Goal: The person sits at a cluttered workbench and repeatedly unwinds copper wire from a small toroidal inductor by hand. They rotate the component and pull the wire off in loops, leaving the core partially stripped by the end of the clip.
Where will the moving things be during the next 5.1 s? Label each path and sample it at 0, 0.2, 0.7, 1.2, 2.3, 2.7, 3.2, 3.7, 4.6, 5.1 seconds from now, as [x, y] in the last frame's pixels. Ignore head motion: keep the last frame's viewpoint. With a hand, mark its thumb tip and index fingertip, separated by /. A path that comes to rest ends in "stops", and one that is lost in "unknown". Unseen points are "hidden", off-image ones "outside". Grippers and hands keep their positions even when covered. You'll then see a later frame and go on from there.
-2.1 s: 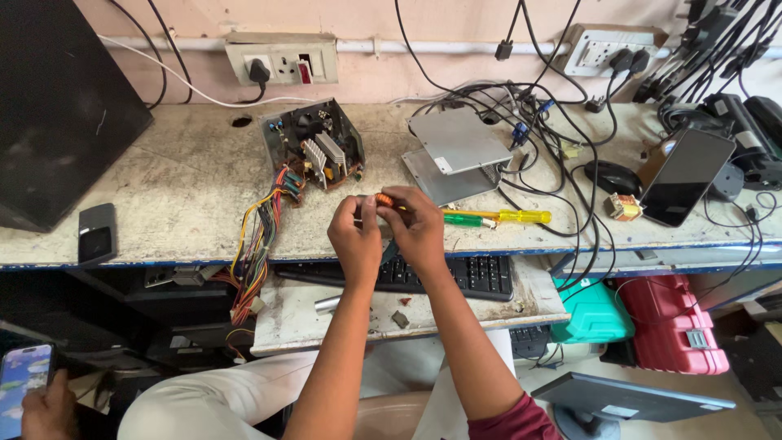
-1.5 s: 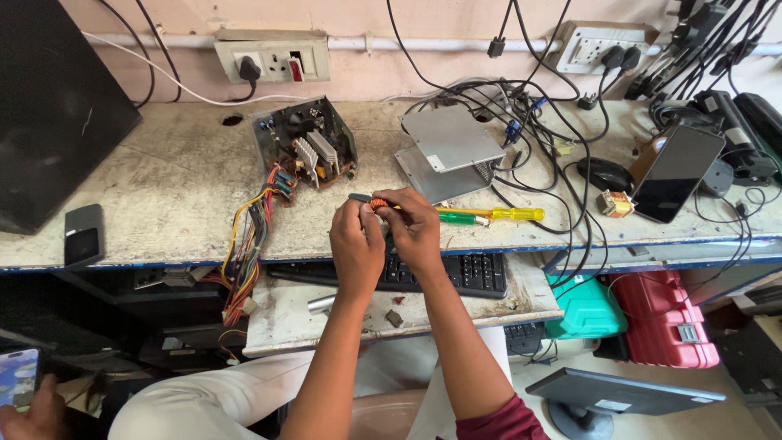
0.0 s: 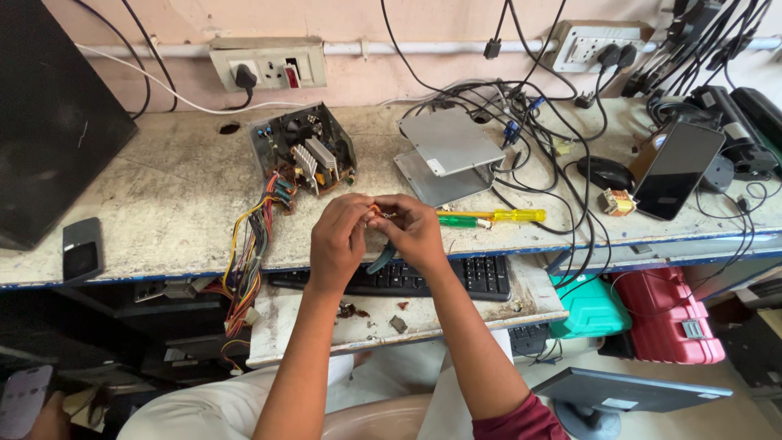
right hand: [372, 222]/[373, 201] [368, 224]/[372, 205] [369, 222]/[372, 200] [373, 219]/[373, 191] [382, 213]/[378, 195] [376, 221]/[377, 194] [362, 234]/[360, 213] [371, 226]/[374, 206] [369, 225]/[381, 215] [371, 227]/[380, 213]

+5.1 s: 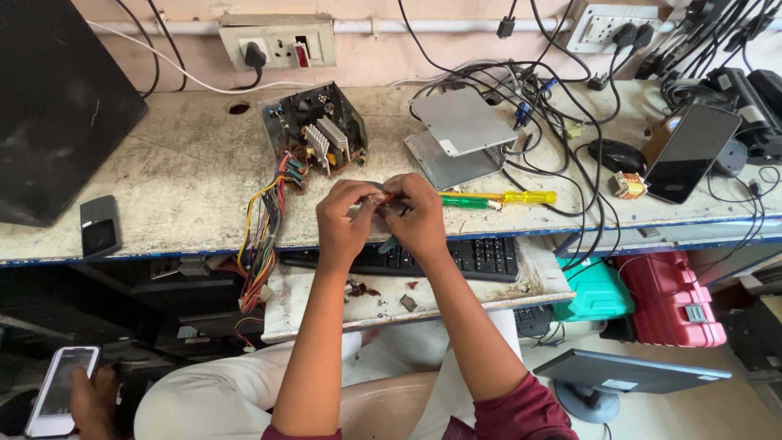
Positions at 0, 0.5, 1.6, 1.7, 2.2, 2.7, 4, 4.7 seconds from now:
copper-wound toroidal inductor: [386, 198] [377, 194] [387, 186] [386, 186] [387, 185] [387, 186] [399, 187] [391, 190]
left hand: [382, 196]/[378, 188] [364, 188]/[361, 186] [384, 200]/[380, 186] [384, 199]/[379, 188] [384, 200]/[379, 189] [383, 198]/[377, 188] [388, 200]/[381, 199] [379, 196]/[374, 195]
right hand: [381, 205]/[391, 191] [376, 205]/[374, 185] [392, 191]/[380, 179] [392, 192]/[381, 179] [391, 190]/[383, 176] [391, 193]/[382, 177] [403, 192]/[394, 167] [395, 200]/[391, 178]

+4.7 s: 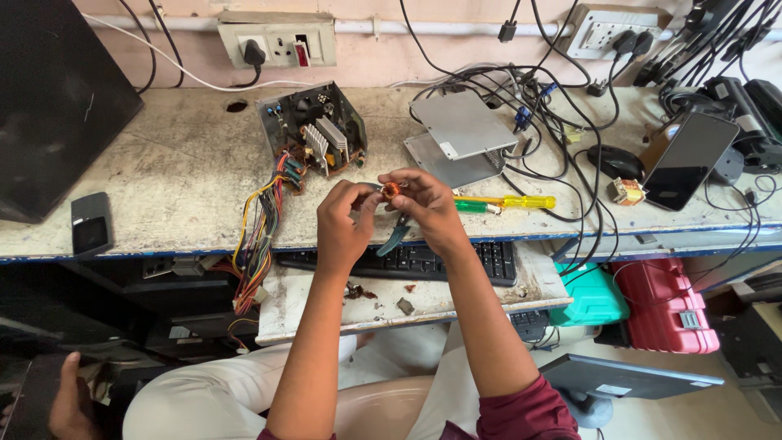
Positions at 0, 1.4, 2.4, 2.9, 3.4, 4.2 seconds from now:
copper-wound toroidal inductor: [391, 189] [390, 196] [387, 192] [377, 191] stops
left hand: [379, 196]/[373, 194] [392, 211]/[384, 192] [385, 210]/[382, 176] [383, 202]/[371, 177] [379, 201]/[371, 172] [387, 203]/[370, 173]

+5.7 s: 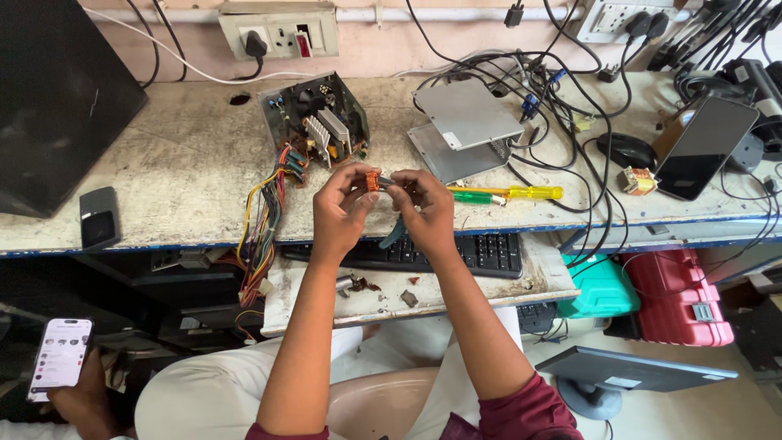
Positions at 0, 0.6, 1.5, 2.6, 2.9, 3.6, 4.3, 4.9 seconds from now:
copper-wound toroidal inductor: [373, 182] [374, 183] [384, 189] [373, 185] [374, 184] [378, 186] [381, 183] [394, 149]
left hand: [379, 193]/[370, 170] [381, 196]/[373, 172] [390, 200]/[385, 179] [379, 195]/[371, 172] [380, 195]/[372, 175] [384, 197]/[376, 177] [391, 193]/[376, 168] [398, 153]/[405, 131]

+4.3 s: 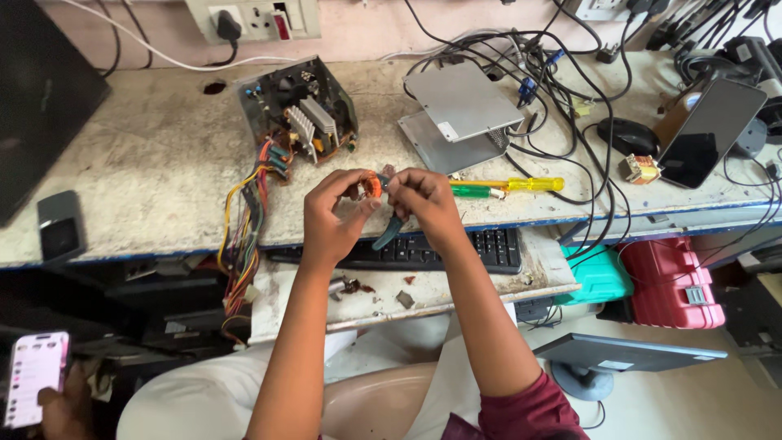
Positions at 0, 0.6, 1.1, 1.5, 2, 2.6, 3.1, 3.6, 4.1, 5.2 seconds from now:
copper-wound toroidal inductor: [374, 187] [387, 150] [410, 146] [406, 142] [405, 143] [408, 147] [410, 149] [412, 154] [402, 147] [397, 142]
left hand: [386, 199]/[369, 172] [393, 157]/[399, 132] [409, 153]/[407, 133] [412, 150]/[409, 126] [407, 154]/[411, 126] [413, 153]/[412, 129] [409, 153]/[412, 131] [408, 166]/[417, 141] [406, 150]/[410, 130] [400, 150]/[400, 125]
right hand: [393, 186]/[391, 193] [396, 182]/[395, 180] [400, 173]/[399, 161] [424, 146]/[429, 136] [425, 142]/[420, 137] [421, 150]/[424, 137] [430, 143]/[429, 143] [431, 154]/[426, 150] [441, 141]/[455, 112] [408, 156]/[414, 150]

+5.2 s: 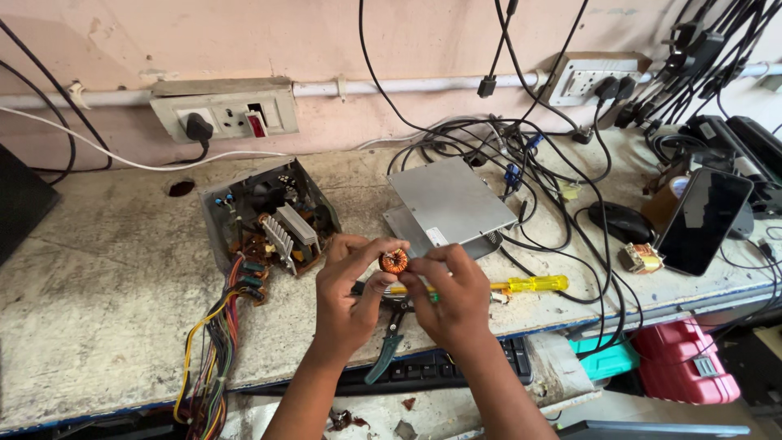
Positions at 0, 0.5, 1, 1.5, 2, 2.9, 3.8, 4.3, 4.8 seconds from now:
copper-wound toroidal inductor: [393, 260] [397, 267] [405, 267] [411, 268] [411, 270] hidden [414, 265] stops
left hand: [399, 274]/[398, 243] [399, 277]/[403, 244] [411, 284]/[407, 252] [389, 278]/[414, 248] [402, 287]/[412, 256] [419, 296]/[414, 284] [422, 282]/[402, 252] [412, 271]/[406, 243] [406, 273]/[409, 254]
right hand: [407, 272]/[414, 266] [408, 278]/[409, 271] [425, 265]/[423, 265] [426, 259]/[426, 262] [427, 260]/[427, 262] [439, 283]/[421, 263] [429, 266]/[426, 257] [424, 262]/[422, 247] [424, 262]/[422, 249]

